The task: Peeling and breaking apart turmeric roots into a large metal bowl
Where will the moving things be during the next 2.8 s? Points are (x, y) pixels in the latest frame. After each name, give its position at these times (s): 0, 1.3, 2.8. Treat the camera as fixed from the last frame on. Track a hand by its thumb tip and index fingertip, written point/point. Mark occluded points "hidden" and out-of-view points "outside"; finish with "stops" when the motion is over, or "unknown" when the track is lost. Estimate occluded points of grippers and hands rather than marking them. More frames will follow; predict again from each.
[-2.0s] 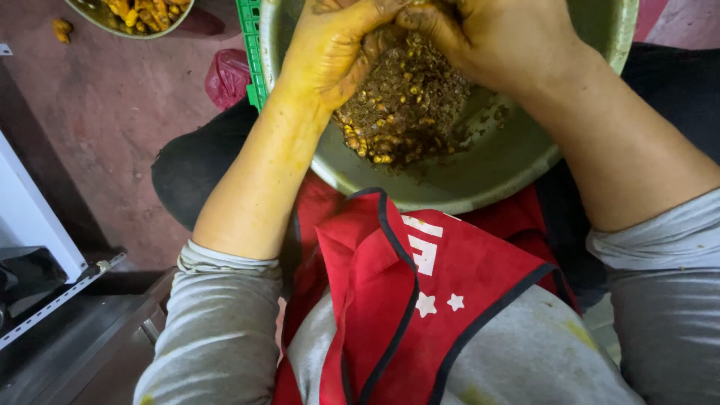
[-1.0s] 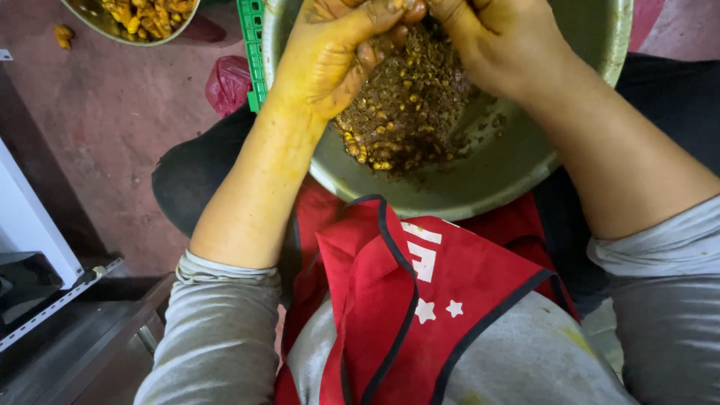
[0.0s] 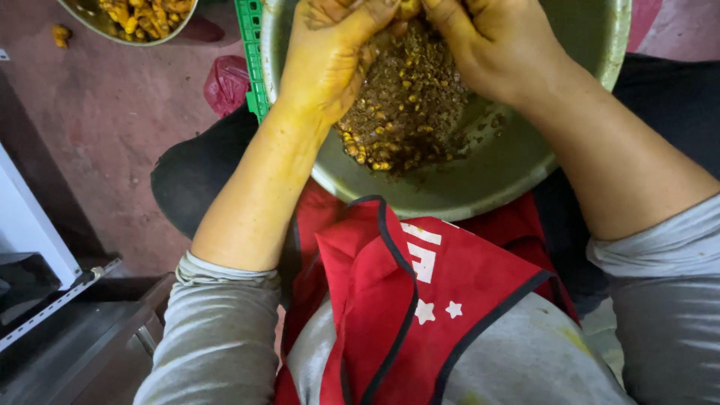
right hand: outside/(443, 27) outside/(427, 16) (423, 11)/(404, 12)

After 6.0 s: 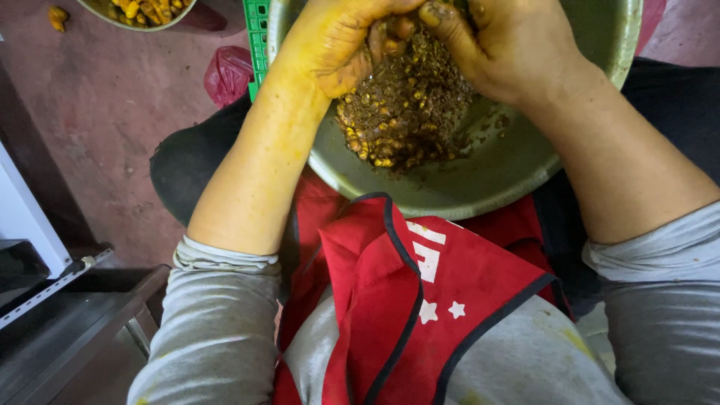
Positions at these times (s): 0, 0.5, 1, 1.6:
small knife: hidden (438, 27) (444, 19) (614, 83)
left hand: (418, 0)/outside (374, 56)/(386, 55) (284, 4)/(284, 29) (464, 271)/(459, 272)
right hand: (436, 10)/(450, 10) (430, 57)/(462, 27) (436, 57)/(470, 23) (428, 73)/(464, 50)

